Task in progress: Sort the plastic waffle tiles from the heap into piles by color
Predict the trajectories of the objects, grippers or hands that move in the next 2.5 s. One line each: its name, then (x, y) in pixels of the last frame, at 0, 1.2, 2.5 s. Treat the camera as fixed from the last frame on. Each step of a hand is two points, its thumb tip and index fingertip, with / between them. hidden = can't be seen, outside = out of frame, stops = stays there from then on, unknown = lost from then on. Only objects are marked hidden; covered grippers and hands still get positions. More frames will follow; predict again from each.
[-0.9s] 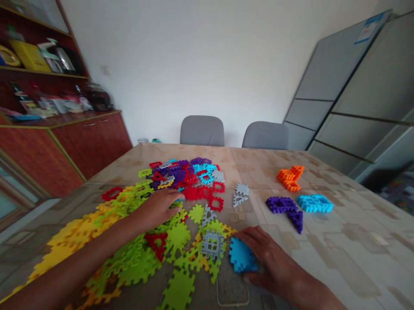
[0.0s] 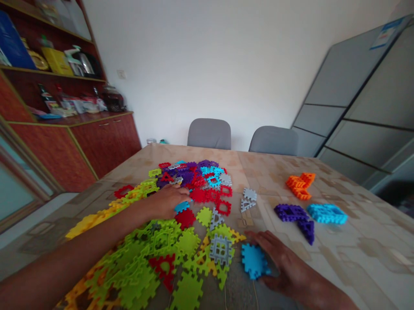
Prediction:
light blue square tile: hidden (190, 192) (254, 255)
left hand: (175, 212)/(190, 207) (181, 196)/(193, 185) (242, 244)/(251, 230)
right hand: (265, 282)/(245, 237) (268, 288)/(252, 230) (264, 264)/(255, 232)

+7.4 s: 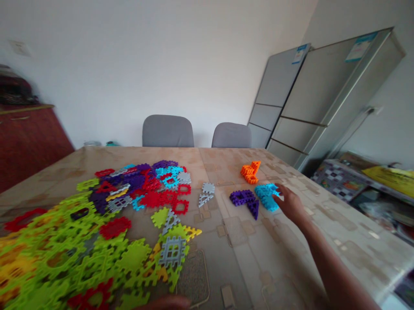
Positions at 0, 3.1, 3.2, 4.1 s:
lime green square tile: hidden (137, 280) (133, 277) (141, 269)
lime green triangle tile: hidden hidden outside (136, 303)

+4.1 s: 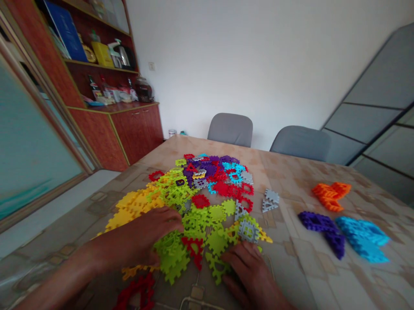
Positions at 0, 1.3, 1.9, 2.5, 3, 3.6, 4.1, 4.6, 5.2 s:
lime green square tile: (218, 242) (215, 241) (220, 229) (244, 297) (244, 297) (244, 297) (244, 297) outside outside
lime green square tile: (217, 214) (217, 214) (217, 214) (217, 214) (217, 214) (216, 207) (240, 255) (247, 298) outside
lime green square tile: (174, 262) (174, 262) (174, 262) (174, 262) (174, 262) (174, 262) (174, 262) (174, 262) (181, 268)
lime green square tile: (166, 229) (166, 229) (166, 229) (166, 229) (166, 229) (167, 233) (166, 225) (175, 262) (181, 263)
red triangle tile: (194, 250) (194, 241) (199, 241) stops
left hand: (159, 256)/(184, 233) (209, 296)/(220, 292) (210, 298)/(219, 304) (186, 230)/(202, 231) unknown
right hand: (226, 274)/(220, 265) (222, 248)/(210, 239) (228, 244)/(213, 211) (256, 269)/(239, 247) (245, 229)/(231, 217) (230, 213)/(219, 197) (249, 277)/(227, 232) (243, 299)/(222, 282) outside/(235, 296)

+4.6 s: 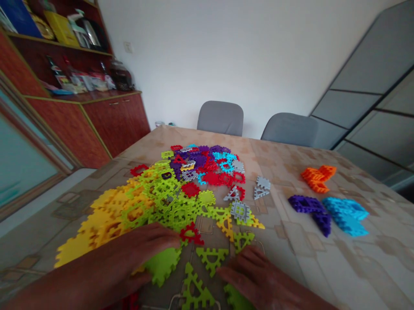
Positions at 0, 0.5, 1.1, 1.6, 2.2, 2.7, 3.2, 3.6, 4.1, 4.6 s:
lime green square tile: (238, 300) (253, 304) (252, 283) (259, 295) (275, 291) (332, 281) (351, 276) (347, 264) (341, 257) (341, 255)
lime green square tile: (238, 295) (254, 303) (255, 280) (262, 294) (280, 289) (337, 278) (358, 273) (353, 261) (348, 254) (348, 252)
lime green square tile: (163, 266) (170, 266) (170, 264) (166, 261) (182, 276) (302, 277) (336, 284) (341, 270) (338, 263) (338, 257)
lime green square tile: (162, 260) (169, 259) (170, 256) (165, 254) (179, 268) (294, 271) (327, 279) (334, 265) (331, 259) (331, 253)
left hand: (148, 266)/(178, 243) (168, 269)/(178, 234) (170, 269)/(178, 236) (167, 265)/(173, 231) (169, 283)/(188, 238) (299, 295)/(298, 261) outside/(322, 255) (324, 276)/(324, 252) (333, 280)/(324, 246) (326, 266)/(322, 247)
right hand: (236, 288)/(213, 275) outside/(227, 286) (263, 301)/(233, 255) outside/(234, 276) (281, 305)/(251, 266) (349, 300)/(315, 254) (364, 293)/(331, 245) (361, 282)/(329, 237) (354, 272)/(329, 229) (354, 269)/(329, 228)

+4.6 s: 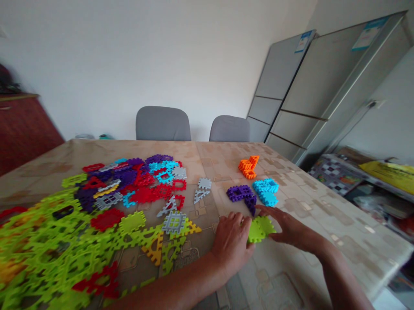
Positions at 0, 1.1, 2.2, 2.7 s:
left hand: (254, 243)/(250, 228) (254, 253)/(253, 232) (260, 259)/(253, 232) (259, 252)/(255, 228)
right hand: (271, 236)/(256, 208) (270, 232)/(260, 222) (276, 241)/(258, 222) (279, 238)/(262, 218)

